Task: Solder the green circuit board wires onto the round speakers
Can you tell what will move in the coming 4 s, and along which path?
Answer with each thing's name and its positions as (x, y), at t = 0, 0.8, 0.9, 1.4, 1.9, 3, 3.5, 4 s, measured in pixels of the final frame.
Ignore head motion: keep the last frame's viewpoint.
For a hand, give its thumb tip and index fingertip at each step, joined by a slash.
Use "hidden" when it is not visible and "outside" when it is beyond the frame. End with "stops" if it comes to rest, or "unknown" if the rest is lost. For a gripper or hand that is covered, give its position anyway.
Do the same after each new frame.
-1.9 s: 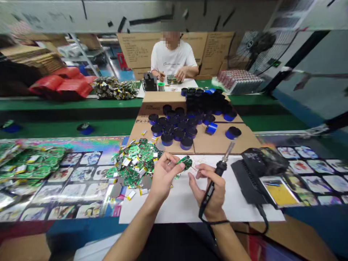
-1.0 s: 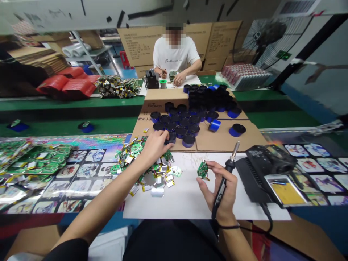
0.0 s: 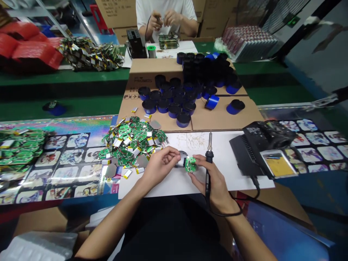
black soldering iron: (209, 167) (200, 157) (199, 156) (200, 157) (216, 160) (216, 169) (217, 169) (221, 166)
green circuit board with battery: (190, 165) (180, 161) stops
left hand: (182, 156)/(180, 156) (181, 159)/(180, 161) (181, 159)/(180, 161) (180, 159)/(179, 161) (179, 161)/(179, 164) stops
right hand: (192, 173)/(195, 161) (185, 160)/(187, 154) (182, 159)/(187, 153) (182, 160)/(188, 154) (221, 163)/(216, 149) (204, 167)/(205, 165) (204, 167)/(204, 165) (210, 165)/(214, 159)

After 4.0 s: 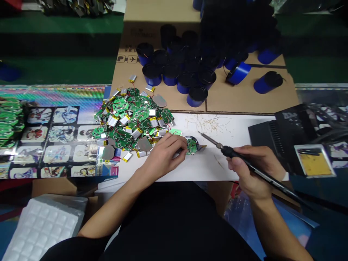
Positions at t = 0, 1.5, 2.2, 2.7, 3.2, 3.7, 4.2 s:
black soldering iron: (244, 161) (229, 195) (228, 195) (236, 198) (245, 191) (243, 153) (213, 105)
round blue speaker: (191, 144) (191, 144) (190, 144) (191, 144) (192, 145) (191, 147) (64, 62)
green circuit board with battery: (191, 146) (193, 146) (193, 146) (193, 146) (194, 147) (193, 149) (56, 53)
left hand: (186, 149)/(187, 152) (189, 151)/(188, 152) (189, 151)/(188, 150) (189, 150)/(188, 150) (189, 150)/(186, 151) (188, 155)/(184, 150) (86, 67)/(70, 64)
right hand: (228, 157)/(235, 150) (216, 184)/(218, 180) (214, 182)/(214, 178) (227, 188)/(228, 184) (230, 181)/(241, 178) (222, 147)/(225, 141) (201, 108)/(197, 101)

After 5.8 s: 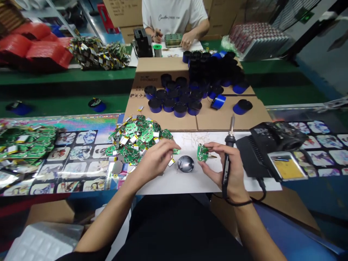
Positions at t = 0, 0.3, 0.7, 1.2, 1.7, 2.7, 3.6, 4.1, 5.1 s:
black soldering iron: (228, 156) (212, 172) (200, 170) (204, 163) (206, 163) (205, 162) (204, 163) (203, 164) (229, 186)
green circuit board with battery: (202, 153) (194, 170) (184, 167) stops
left hand: (173, 153)/(184, 151) (181, 167)/(185, 167) (183, 164)/(180, 165) (185, 166)/(184, 166) (183, 164)/(182, 167) (185, 164)/(182, 167) (184, 163)/(183, 166) (182, 163)/(182, 167) (181, 167)/(180, 170)
right hand: (200, 163)/(212, 150) (194, 177)/(198, 167) (184, 175)/(185, 165) (186, 165)/(190, 159) (185, 163)/(195, 159) (186, 163)/(193, 157) (188, 163)/(192, 159) (185, 165)/(190, 160) (214, 180)/(215, 176)

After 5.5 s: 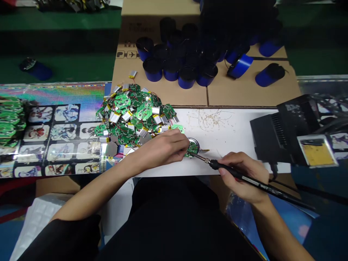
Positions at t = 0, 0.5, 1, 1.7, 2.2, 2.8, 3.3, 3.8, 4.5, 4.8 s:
black soldering iron: (235, 173) (235, 173) (235, 172) (258, 165) (243, 163) (239, 160) (227, 160) (214, 144) (251, 184) (236, 184)
round blue speaker: (192, 146) (192, 146) (192, 146) (192, 146) (192, 146) (192, 146) (192, 146) (193, 139) stops
green circuit board with battery: (192, 149) (192, 149) (191, 149) (191, 149) (194, 149) (194, 148) (194, 149) (197, 141) stops
left hand: (187, 151)/(185, 154) (186, 149)/(186, 153) (186, 148)/(185, 154) (186, 148)/(185, 154) (187, 150)/(186, 152) (185, 151)/(187, 152) (186, 151)/(188, 150) (189, 148)/(191, 147) stops
right hand: (218, 167)/(219, 163) (218, 167)/(219, 164) (218, 166)/(220, 165) (245, 156)/(252, 154) (234, 156)/(238, 153) (229, 154)/(233, 151) (205, 162)/(210, 151) (195, 150)/(197, 140) (244, 179)/(245, 170) (224, 177)/(224, 171)

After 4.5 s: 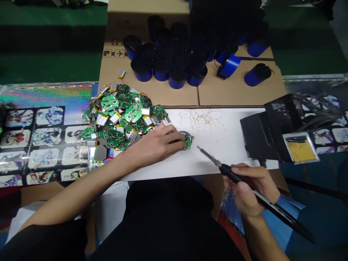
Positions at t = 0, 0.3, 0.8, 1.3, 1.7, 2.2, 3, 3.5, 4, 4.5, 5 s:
black soldering iron: (240, 183) (226, 183) (224, 183) (230, 184) (240, 184) (243, 167) (183, 143) (198, 142) (267, 133) (249, 151) (222, 138)
round blue speaker: (185, 140) (184, 140) (184, 140) (185, 140) (184, 140) (183, 142) (31, 50) outside stops
round blue speaker: (142, 69) (142, 69) (142, 69) (142, 69) (142, 69) (142, 69) (142, 69) (139, 68) (175, 148) (187, 154) (187, 154)
green circuit board with battery: (186, 142) (186, 142) (186, 142) (187, 142) (187, 143) (185, 142) (16, 40) outside stops
green circuit board with battery: (170, 129) (170, 129) (170, 129) (170, 129) (170, 129) (170, 129) (170, 129) (173, 128) (210, 111) (190, 140) (193, 134)
left hand: (182, 148)/(183, 148) (182, 147)/(183, 148) (182, 147)/(183, 148) (183, 147)/(183, 149) (183, 147)/(183, 149) (184, 152)/(182, 147) (54, 62)/(40, 57) (133, 74)/(130, 66) (169, 155)/(164, 149) (202, 127)/(199, 122) (187, 139)/(201, 135)
right hand: (233, 178)/(234, 170) (215, 177)/(215, 171) (213, 177)/(212, 171) (221, 177)/(220, 171) (230, 178)/(230, 173) (228, 162)/(242, 154) (166, 148)/(170, 141) (181, 144)/(183, 140) (217, 140)/(246, 132) (207, 162)/(224, 155) (198, 143)/(203, 131)

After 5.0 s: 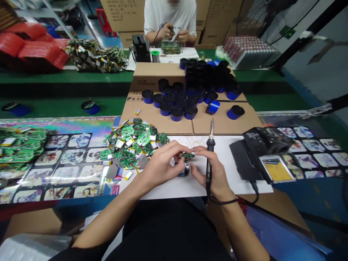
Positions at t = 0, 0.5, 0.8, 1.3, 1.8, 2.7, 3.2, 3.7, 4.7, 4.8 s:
black soldering iron: (209, 159) (210, 160) (225, 161) (221, 171) (203, 173) (196, 168) (202, 162) (204, 161) (200, 171) (208, 172)
round blue speaker: (183, 169) (183, 169) (183, 169) (182, 164) (181, 166) (182, 162) stops
green circuit board with battery: (188, 155) (190, 152) (204, 159) (202, 170) (187, 172) (182, 168) (182, 168) (183, 167) stops
left hand: (183, 158)/(193, 155) (193, 152)/(180, 152) (178, 170)/(182, 152) (184, 178)/(189, 156) (180, 169)/(183, 164) (180, 162)/(178, 163) (182, 163)/(181, 165) (181, 163)/(182, 166) (178, 167)/(179, 170) (178, 166)/(179, 169)
right hand: (192, 163)/(195, 153) (184, 163)/(195, 155) (200, 168)/(210, 158) (198, 178)/(208, 165) (186, 179)/(189, 170) (182, 174)/(183, 167) (185, 166)/(188, 161) (185, 165)/(193, 162) (187, 176)/(186, 171) (200, 175)/(197, 167)

